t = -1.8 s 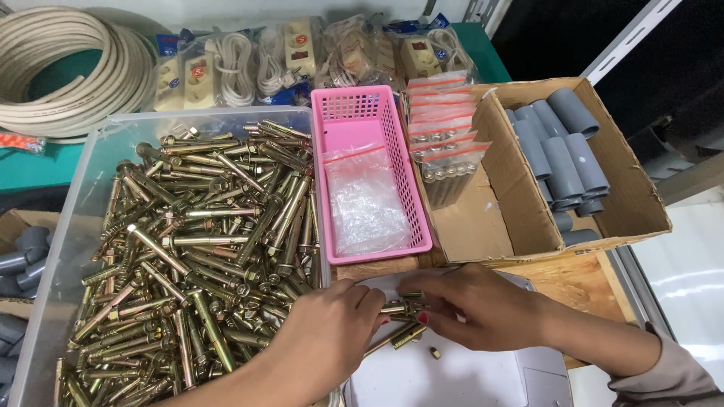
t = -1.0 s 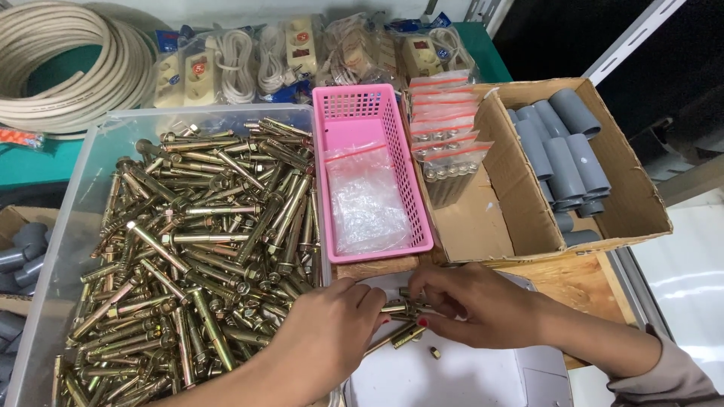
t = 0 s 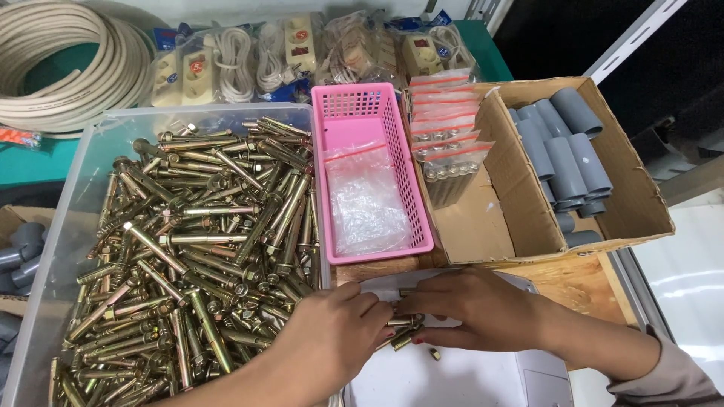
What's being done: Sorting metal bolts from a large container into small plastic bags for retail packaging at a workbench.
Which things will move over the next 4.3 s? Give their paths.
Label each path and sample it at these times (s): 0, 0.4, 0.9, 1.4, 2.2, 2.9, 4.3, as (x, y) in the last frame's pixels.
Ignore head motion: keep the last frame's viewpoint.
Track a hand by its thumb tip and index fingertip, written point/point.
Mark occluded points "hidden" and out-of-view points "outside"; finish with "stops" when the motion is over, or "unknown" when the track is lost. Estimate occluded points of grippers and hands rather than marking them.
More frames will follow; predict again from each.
brass anchor bolt with flared end: (394, 321) (397, 327) (399, 330) (398, 330) (395, 315) (374, 314) (388, 373)
left hand: (391, 328)/(374, 326) (393, 335)/(373, 332) (396, 339)/(378, 335) (398, 343)/(385, 330) (394, 323)/(405, 308) (390, 322)/(392, 316) (387, 326)/(386, 329)
right hand: (413, 341)/(394, 315) (415, 332)/(423, 323) (418, 333)/(428, 328) (413, 340)/(419, 329) (420, 321)/(413, 316) (422, 333)/(427, 327) (421, 328)/(400, 307)

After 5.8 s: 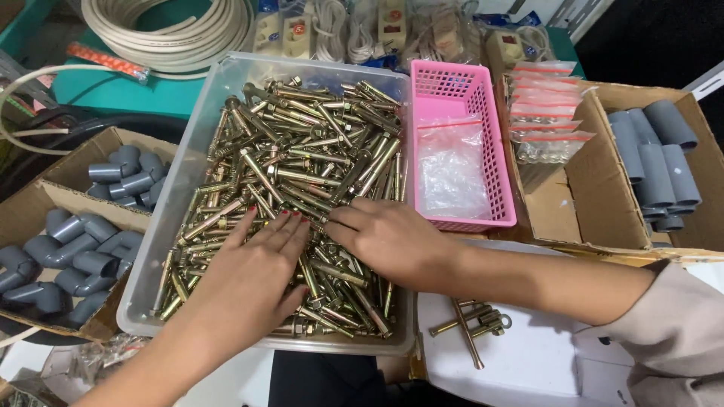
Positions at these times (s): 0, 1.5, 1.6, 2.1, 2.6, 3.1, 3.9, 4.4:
brass anchor bolt: hidden (485, 201) (493, 212) (491, 227) (484, 258) (478, 259) (484, 255) (484, 255)
left hand: (304, 289)/(309, 224) (480, 213)/(489, 194) (490, 225)/(502, 214) (479, 240)/(464, 247) (462, 265)/(451, 272) stops
right hand: (357, 241)/(329, 227) (483, 223)/(490, 233) (510, 204)/(510, 234) (522, 217)/(495, 231) (498, 269)/(503, 245) (489, 284)/(507, 258) (518, 260)/(512, 259) (510, 256)/(510, 257)

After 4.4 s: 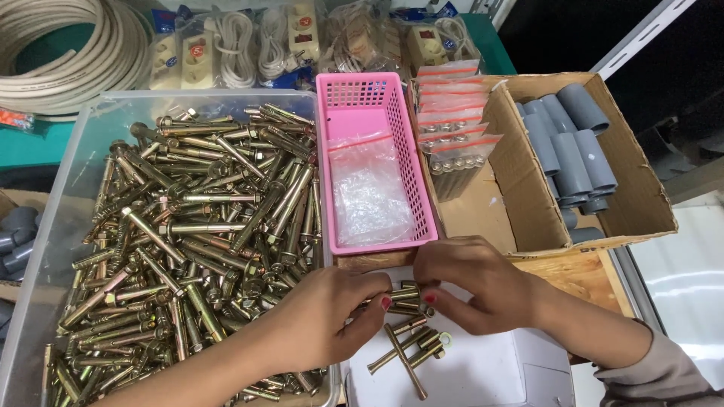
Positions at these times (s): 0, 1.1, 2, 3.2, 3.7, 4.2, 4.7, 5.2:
brass anchor bolt: (399, 294) (400, 294) (401, 296) (396, 320) (391, 319) (394, 316) stops
left hand: (382, 301)/(363, 317) (382, 303)/(359, 316) (382, 303)/(358, 317) (398, 334)/(377, 331) (402, 329)/(388, 306) (402, 326)/(402, 312) (397, 325)/(386, 315) (399, 322)/(391, 321)
right hand: (423, 294)/(427, 291) (425, 304)/(431, 290) (430, 300)/(434, 291) (396, 329)/(417, 312) (398, 309)/(416, 308) (395, 311)/(413, 303) (399, 316)/(417, 301) (404, 355)/(408, 319)

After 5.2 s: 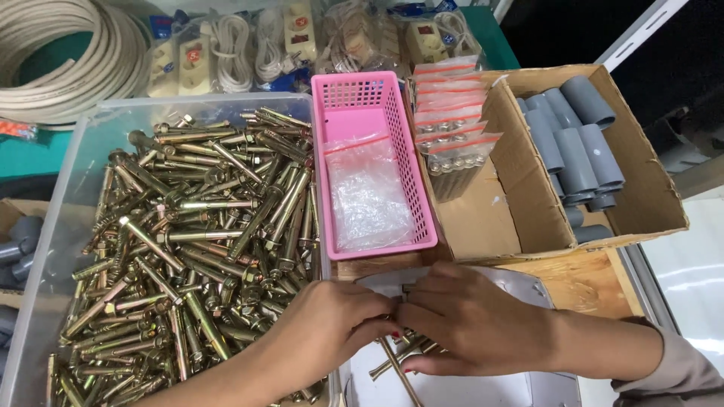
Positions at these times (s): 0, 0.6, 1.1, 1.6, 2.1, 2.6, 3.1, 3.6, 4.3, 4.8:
brass anchor bolt: (396, 320) (406, 326) (400, 323) (402, 324) (396, 331) (389, 337) stops
left hand: (399, 329)/(390, 328) (401, 329)/(400, 319) (396, 314)/(395, 312) (412, 356)/(371, 356) (393, 341)/(389, 326) (218, 275)/(240, 278) (232, 272)/(239, 283) (235, 264)/(239, 276) (230, 241)/(236, 251) (245, 244)/(259, 224)
right hand: (402, 364)/(408, 326) (397, 334)/(421, 323) (400, 324)/(409, 320) (404, 320)/(423, 317) (402, 322)/(413, 317) (397, 343)/(398, 334) (279, 285)/(290, 271) (278, 275)/(293, 259) (286, 278)/(280, 264) (288, 284)/(278, 258)

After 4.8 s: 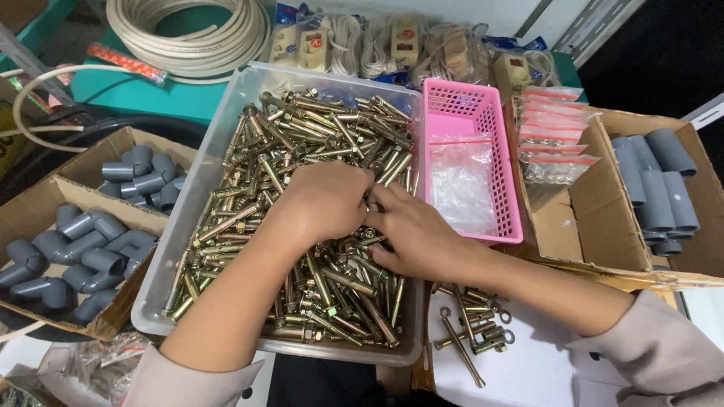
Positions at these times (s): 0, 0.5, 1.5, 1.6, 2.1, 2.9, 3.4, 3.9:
brass anchor bolt: (383, 200) (385, 200) (382, 171) (385, 165) (374, 188) hidden hidden hidden
left hand: (359, 207)/(366, 194) (369, 209)/(365, 198) (411, 174)/(397, 154) (397, 184)/(394, 147) (355, 203)/(373, 174) (363, 189)/(373, 163) (366, 190)/(373, 170) (367, 191)/(371, 171)
right hand: (377, 253)/(370, 229) (373, 250)/(367, 242) (404, 173)/(384, 180) (404, 170)/(384, 177) (382, 223)/(371, 209) (359, 252)/(330, 254) (376, 271)/(329, 263) (372, 267)/(346, 255)

